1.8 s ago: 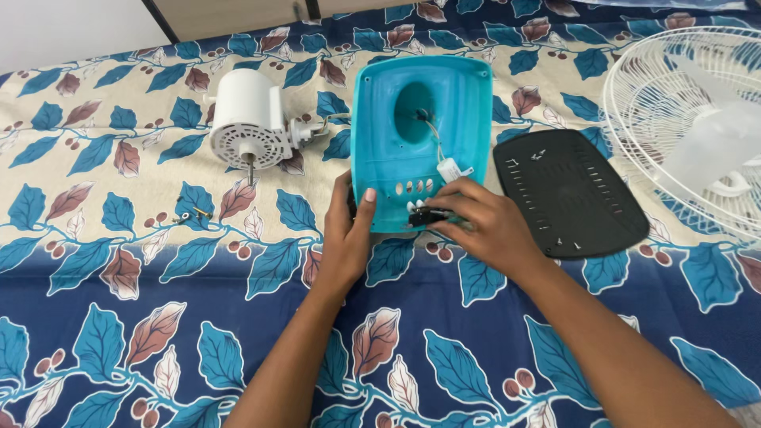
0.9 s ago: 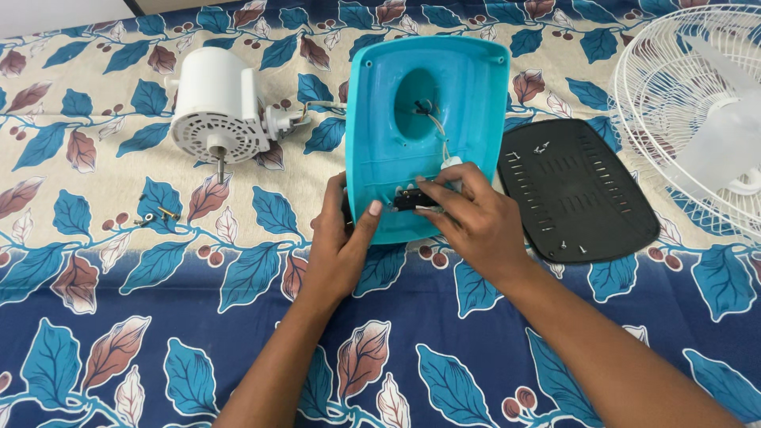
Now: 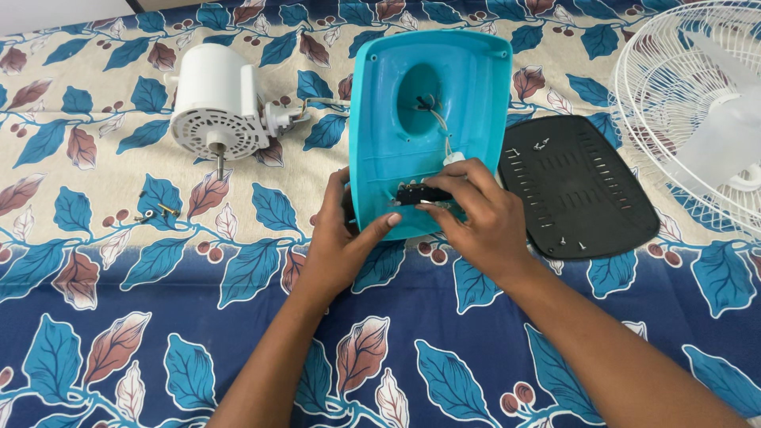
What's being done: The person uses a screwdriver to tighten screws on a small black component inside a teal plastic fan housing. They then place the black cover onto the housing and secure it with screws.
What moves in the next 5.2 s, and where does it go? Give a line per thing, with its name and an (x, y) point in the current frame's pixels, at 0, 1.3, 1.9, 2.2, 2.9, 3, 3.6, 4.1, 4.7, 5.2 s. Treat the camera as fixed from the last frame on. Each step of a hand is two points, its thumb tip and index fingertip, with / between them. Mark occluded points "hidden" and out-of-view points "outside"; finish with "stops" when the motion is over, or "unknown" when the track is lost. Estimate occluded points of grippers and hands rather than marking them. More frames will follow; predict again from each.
green-handled screwdriver: hidden hidden (499, 196) (493, 201) (476, 207) (477, 207) (476, 207) (466, 208) (576, 159) (595, 227)
right hand: (424, 205)/(430, 184) (424, 208)/(431, 186) (463, 212)/(478, 186) (458, 209)/(465, 182) (464, 209)/(456, 186) (463, 207)/(456, 185) (463, 202)/(457, 187) (453, 214)/(442, 180) (524, 150)/(524, 131) (573, 245)/(571, 229)

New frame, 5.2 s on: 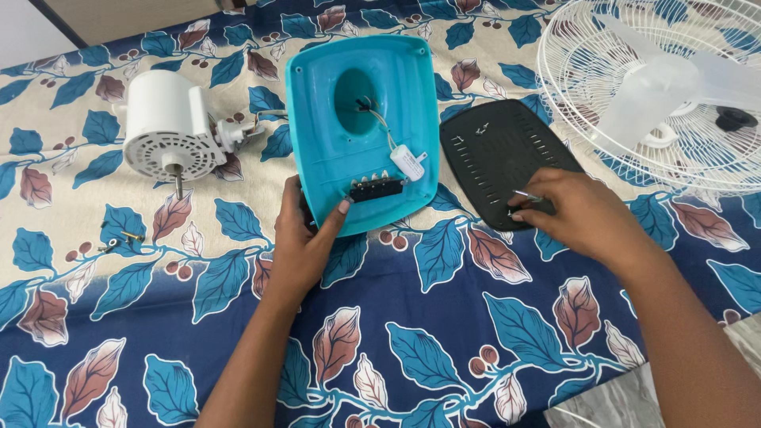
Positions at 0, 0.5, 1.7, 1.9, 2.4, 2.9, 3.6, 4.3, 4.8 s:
green-handled screwdriver: (535, 200) (520, 203) (543, 201) (540, 201) (530, 204) (522, 204) (380, 194) (383, 203) (383, 203)
right hand: (518, 218)/(516, 204) (517, 216)/(510, 202) (532, 221)/(531, 207) (528, 222)/(530, 207) (520, 217)/(522, 207) (518, 217)/(517, 203) (353, 200)/(349, 190) stops

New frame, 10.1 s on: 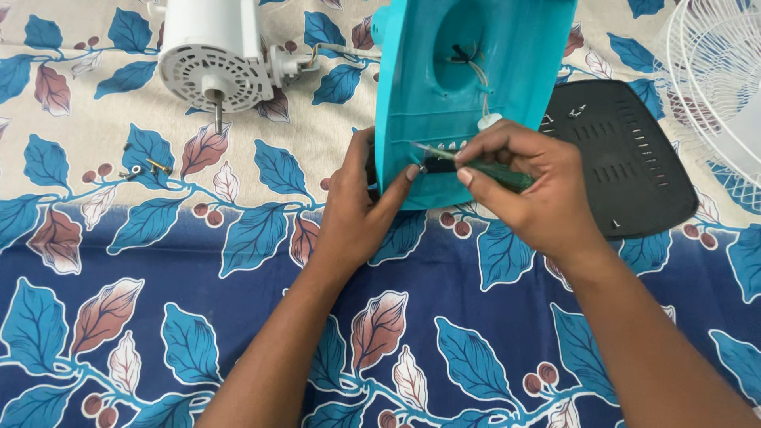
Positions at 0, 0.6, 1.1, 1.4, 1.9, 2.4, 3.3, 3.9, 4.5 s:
teal plastic fan housing: (466, 90) (464, 104) (466, 106) (465, 106) (461, 108) (457, 101) (457, 97) (456, 93) (457, 91)
green-handled screwdriver: (482, 168) (480, 193) (480, 196) (472, 198) (452, 190) (457, 189) stops
right hand: (467, 174)/(466, 161) (466, 197)/(466, 186) (465, 201)/(465, 190) (456, 203)/(459, 190) (457, 204)/(453, 189) (450, 195)/(456, 180) (452, 195)/(459, 177) (446, 196)/(456, 189) (454, 197)/(456, 178)

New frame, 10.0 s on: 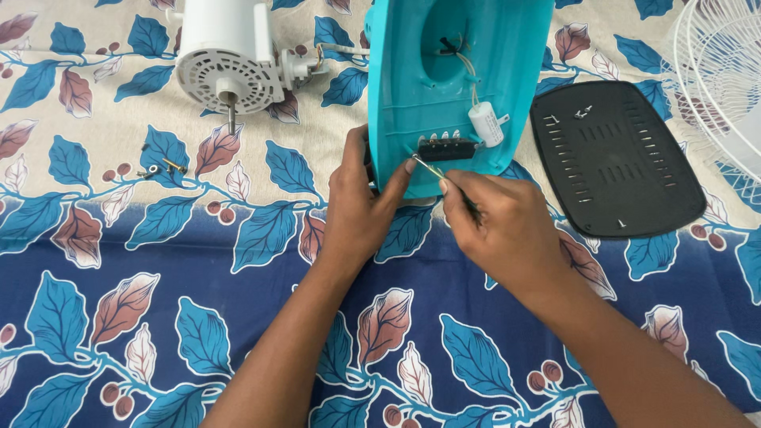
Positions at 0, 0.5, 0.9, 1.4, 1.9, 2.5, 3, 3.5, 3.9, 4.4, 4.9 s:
right hand: (446, 190)/(447, 180) (447, 187)/(448, 172) (446, 188)/(448, 175) (447, 190)/(454, 171) (449, 185)/(450, 172) (446, 183)/(448, 173) (448, 188)/(454, 173) stops

